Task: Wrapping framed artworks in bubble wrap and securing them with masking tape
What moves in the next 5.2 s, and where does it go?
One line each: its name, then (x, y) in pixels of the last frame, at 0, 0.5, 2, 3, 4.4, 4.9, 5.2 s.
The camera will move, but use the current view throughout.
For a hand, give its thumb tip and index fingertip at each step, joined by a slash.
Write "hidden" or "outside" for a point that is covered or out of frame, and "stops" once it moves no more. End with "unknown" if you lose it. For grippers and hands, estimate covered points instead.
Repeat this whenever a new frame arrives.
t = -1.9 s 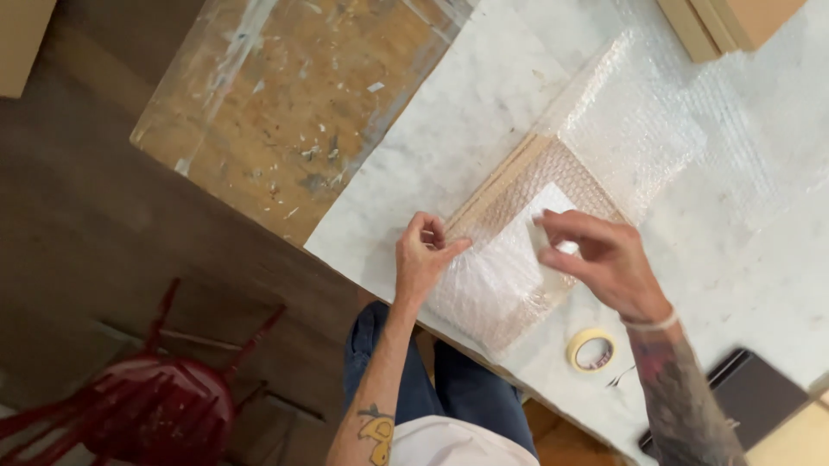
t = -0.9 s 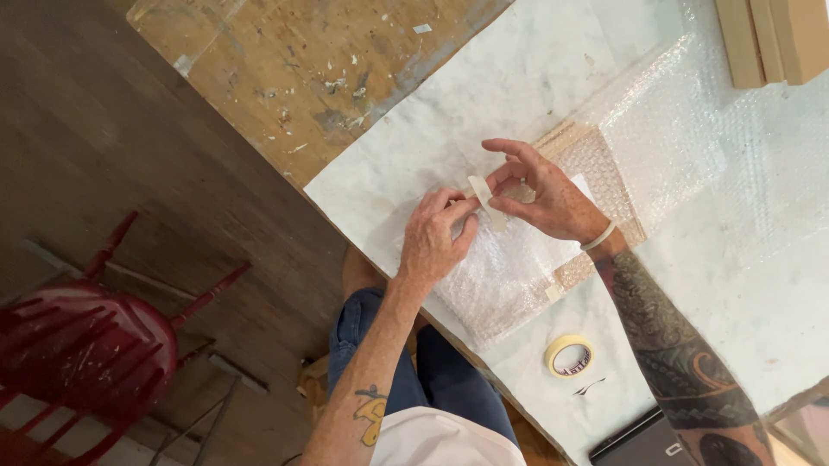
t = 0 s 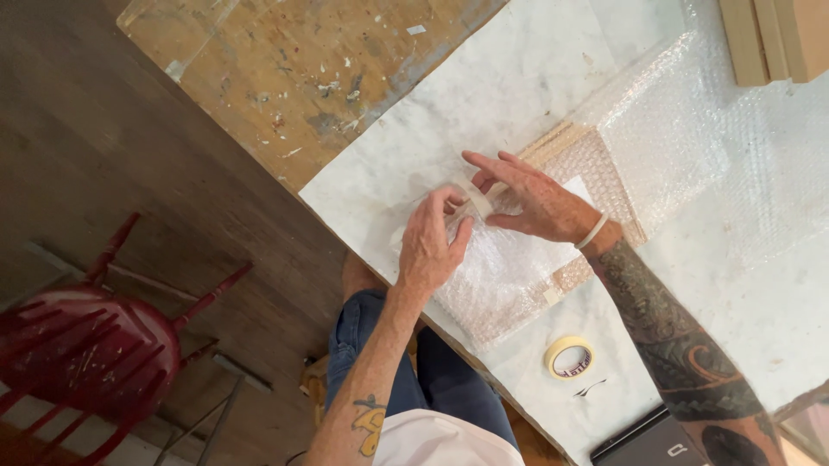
bubble-wrapped framed artwork: (528, 233) (523, 232) (528, 235) (523, 256) (517, 254) (528, 288) (568, 340)
strip of masking tape: (475, 198) (474, 194) (483, 217) (451, 220) (468, 224) (482, 259) (578, 316)
left hand: (471, 220)/(465, 199) (467, 220)/(484, 200) (472, 228)/(467, 204) (488, 239)/(455, 210) (541, 327)/(538, 314) (548, 353)/(535, 339) (481, 361)/(467, 332)
right hand: (492, 223)/(465, 155) (475, 198)/(467, 182) (573, 170)/(561, 145) (521, 293)/(528, 297) (462, 209)/(484, 202) (502, 295)/(531, 249) (623, 399)/(668, 356)

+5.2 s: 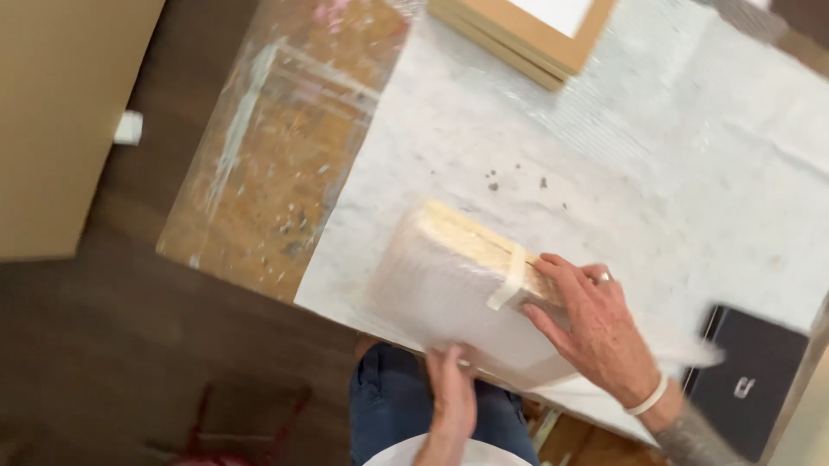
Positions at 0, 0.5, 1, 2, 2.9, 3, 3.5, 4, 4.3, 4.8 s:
bubble-wrapped framed artwork: (499, 298) (452, 295) (449, 284) (451, 276) (451, 277) (450, 276) (449, 275) (456, 281) (457, 283) (463, 287)
strip of masking tape: (510, 280) (500, 306) (495, 298) (499, 286) (496, 288) (494, 286) (495, 284) (501, 289) (501, 291) (506, 297)
left hand: (465, 350)/(448, 334) (429, 295)/(403, 259) (419, 295)/(398, 254) (385, 374)/(371, 340) (412, 368)/(438, 363) (406, 386)/(431, 383) (413, 388)/(434, 380) (415, 380)/(436, 382) (417, 380)/(436, 382) (359, 359)/(394, 351)
right hand: (524, 313)/(533, 268) (489, 325)/(501, 319) (486, 319)/(500, 314) (422, 373)/(437, 373) (416, 379)/(435, 371) (415, 380)/(431, 374) (416, 397)/(452, 380) (448, 434)/(444, 398) (447, 404)/(441, 396) (452, 394)/(453, 378)

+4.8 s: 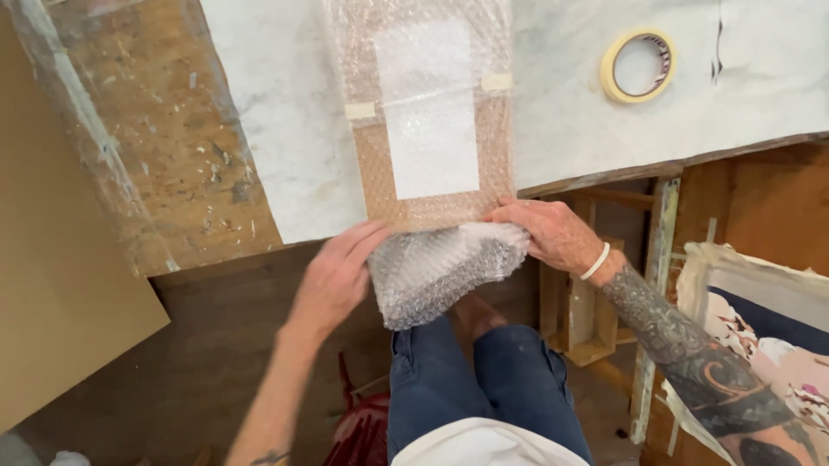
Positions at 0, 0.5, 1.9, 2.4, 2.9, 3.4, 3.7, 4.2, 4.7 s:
bubble-wrapped framed artwork: (427, 106) (422, 111) (425, 87) (437, 112) (424, 119) (490, 81) (467, 87) (470, 95) (470, 95)
roll of masking tape: (637, 65) (637, 65) (637, 65) (637, 65) (637, 65) (673, 132) (683, 147) (683, 154) (683, 169)
strip of masking tape: (497, 82) (492, 87) (496, 64) (503, 94) (478, 125) (528, 85) (500, 99) stops
left hand: (369, 267)/(397, 235) (390, 242)/(387, 224) (379, 172)/(341, 153) (388, 203)/(355, 189) (612, 136)/(628, 108) (645, 164)/(641, 157) (647, 167)/(657, 168) (672, 184)/(697, 168) (659, 200)/(718, 171)
right hand: (497, 240)/(487, 221) (502, 225)/(495, 207) (495, 153)/(520, 139) (497, 178)/(514, 173) (494, 196)/(499, 194) (555, 157)/(557, 145) (562, 186)/(565, 178) (707, 192)/(726, 173) (735, 212)/(739, 206)

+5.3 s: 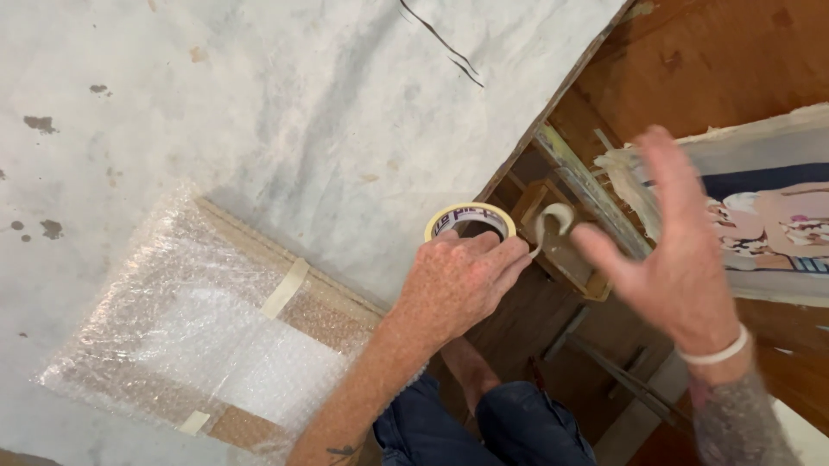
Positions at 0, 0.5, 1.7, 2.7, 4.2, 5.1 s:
bubble-wrapped framed artwork: (231, 347) (231, 347) (226, 328) (224, 358) (228, 354) (253, 334)
roll of masking tape: (470, 233) (455, 222) (333, 145) (344, 153) stops
strip of masking tape: (553, 223) (511, 245) hidden (402, 322) (372, 314) (365, 313)
left hand: (529, 256)/(511, 257) (507, 247)/(498, 250) (345, 150)/(345, 121) (346, 333)/(358, 329) (359, 339)/(355, 357) (375, 348)/(355, 363)
right hand: (571, 240)/(619, 159) (516, 253)/(519, 247) (382, 367)/(384, 319) (403, 329)/(379, 298) (380, 305)/(380, 279) (372, 294)/(372, 280)

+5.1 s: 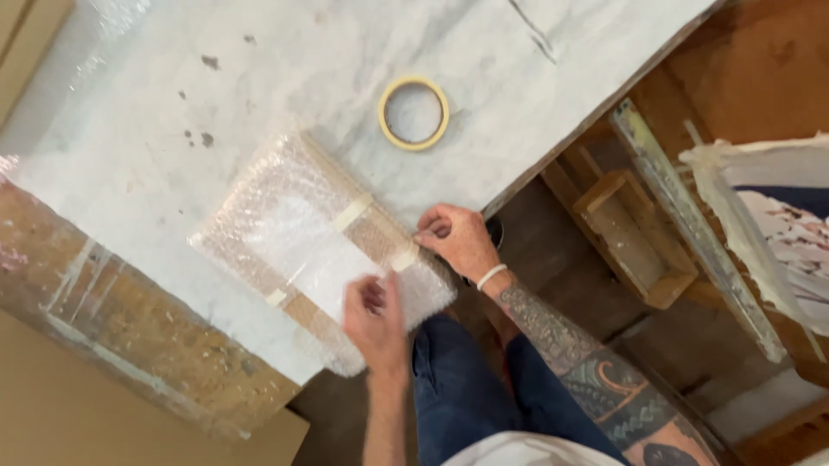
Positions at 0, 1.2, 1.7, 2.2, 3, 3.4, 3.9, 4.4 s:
bubble-wrapped framed artwork: (320, 249) (317, 268) (319, 261) stops
roll of masking tape: (413, 113) (413, 113) (413, 113) (413, 113) (458, 171) (521, 198) (574, 234) hidden
strip of masking tape: (407, 255) (394, 274) (403, 273) (399, 257) stops
strip of masking tape: hidden hidden hidden hidden (521, 157) (589, 213) (666, 253) (611, 233)
left hand: (409, 284)/(391, 291) (395, 326)/(402, 301) (408, 310)/(415, 285) (437, 312)/(450, 296) (469, 192)/(489, 140) (533, 216)/(533, 208) (601, 244)/(583, 242) (581, 224)/(565, 225)
right hand: (416, 241)/(419, 230) (411, 252)/(429, 247) (421, 242)/(423, 273) (454, 161)/(455, 132) (558, 144)/(557, 118) (661, 214)/(652, 189) (639, 258)/(630, 217) (615, 234)/(609, 216)

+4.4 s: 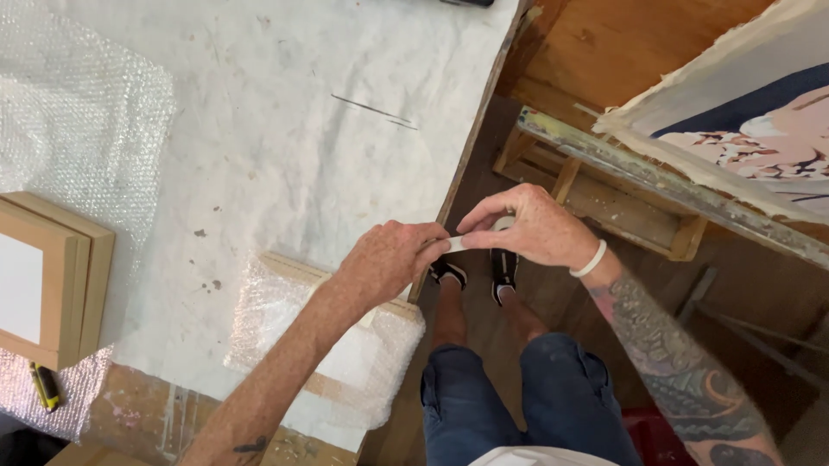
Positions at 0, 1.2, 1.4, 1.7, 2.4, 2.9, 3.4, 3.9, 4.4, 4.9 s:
bubble-wrapped framed artwork: (326, 339) (326, 339) (326, 339) (326, 339) (309, 331) (310, 319) stops
strip of masking tape: (466, 241) (416, 281) (391, 349) (370, 432) (350, 405) (301, 393) (291, 436) (315, 411) (325, 403) (321, 396)
left hand: (444, 243)/(443, 246) (390, 210)/(377, 194) (379, 352)/(377, 336) (353, 443)/(358, 445) (339, 413)/(340, 407) (339, 395)/(335, 400) (328, 394)/(338, 393) (327, 394)/(335, 391) stops
right hand: (455, 245)/(453, 231) (421, 274)/(406, 228) (390, 356)/(363, 309) (376, 433)/(362, 408) (348, 405)/(344, 397) (308, 398)/(293, 390) (290, 444)/(286, 437) (318, 412)/(303, 406) (318, 416)/(304, 411) (324, 397)/(307, 401)

